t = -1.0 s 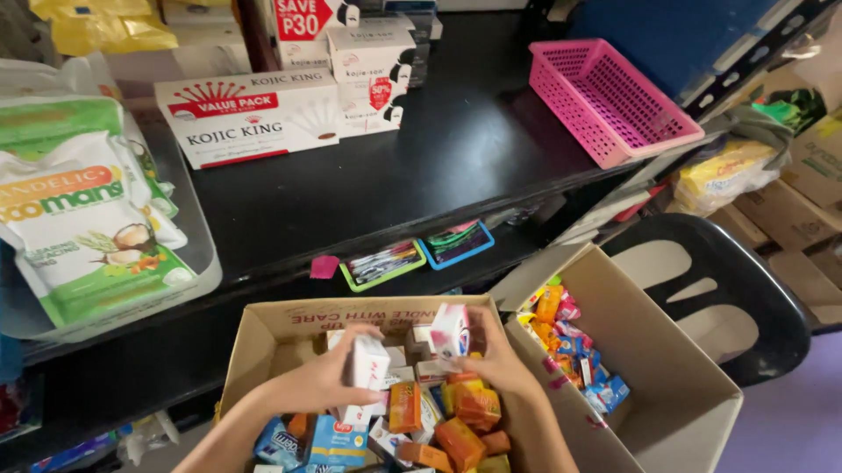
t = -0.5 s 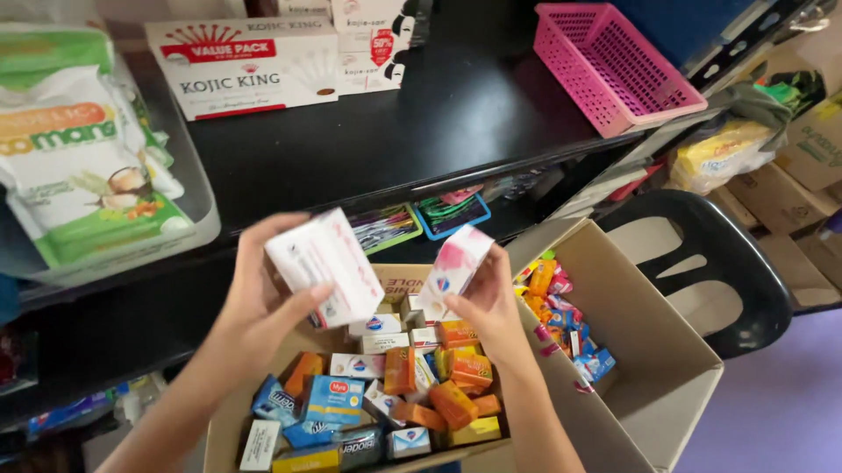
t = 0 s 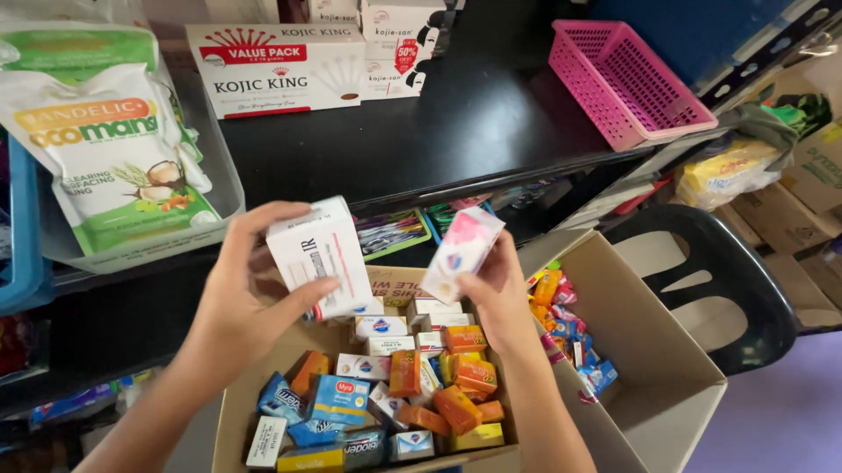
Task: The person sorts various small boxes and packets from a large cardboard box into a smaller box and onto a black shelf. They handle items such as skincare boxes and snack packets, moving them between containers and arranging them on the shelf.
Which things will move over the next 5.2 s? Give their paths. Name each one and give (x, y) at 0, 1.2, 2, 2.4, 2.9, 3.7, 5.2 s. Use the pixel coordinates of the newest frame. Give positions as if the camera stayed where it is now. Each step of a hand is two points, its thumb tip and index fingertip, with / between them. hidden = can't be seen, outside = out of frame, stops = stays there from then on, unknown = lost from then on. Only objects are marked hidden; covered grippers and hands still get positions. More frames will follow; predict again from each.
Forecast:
white soap box with dark lettering: (320, 259) (422, 284) (398, 328) (317, 337) (315, 324) (314, 318) (327, 322)
pink and white Safeguard soap box: (462, 254) (491, 301) (435, 314) (277, 345) (270, 334) (278, 340) (297, 341)
left hand: (329, 288)/(298, 214) (429, 286)/(416, 239) (431, 364)/(397, 269) (269, 355)/(279, 352) (262, 342)/(278, 318) (286, 340)/(292, 320) (307, 339)/(302, 316)
right hand: (458, 278)/(478, 223) (495, 308)/(506, 275) (438, 329)/(451, 275) (482, 367)/(482, 332) (465, 336)/(465, 309) (434, 315)/(444, 283) (440, 310)/(442, 283)

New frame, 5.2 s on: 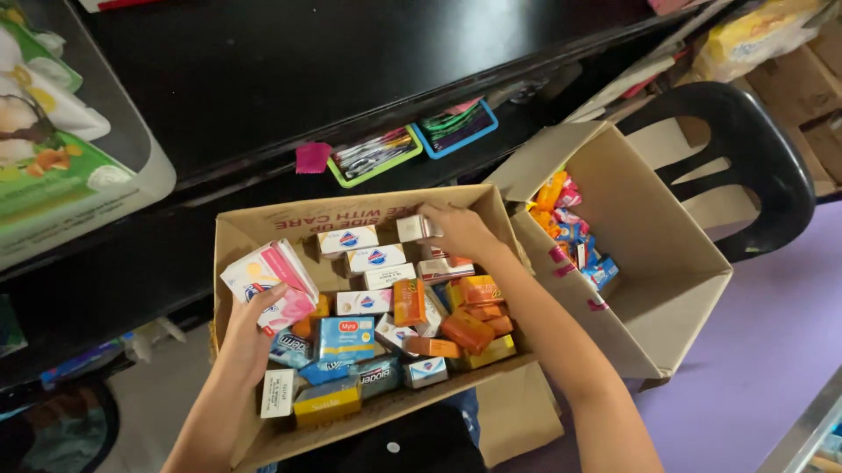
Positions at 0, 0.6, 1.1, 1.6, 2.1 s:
white box with red and blue stripes: (420, 227) (524, 158) outside outside outside
left hand: (276, 288)/(270, 262) (272, 281)/(270, 259) (271, 279)/(264, 258) stops
right hand: (422, 242)/(423, 213) (552, 161)/(520, 150) outside outside outside

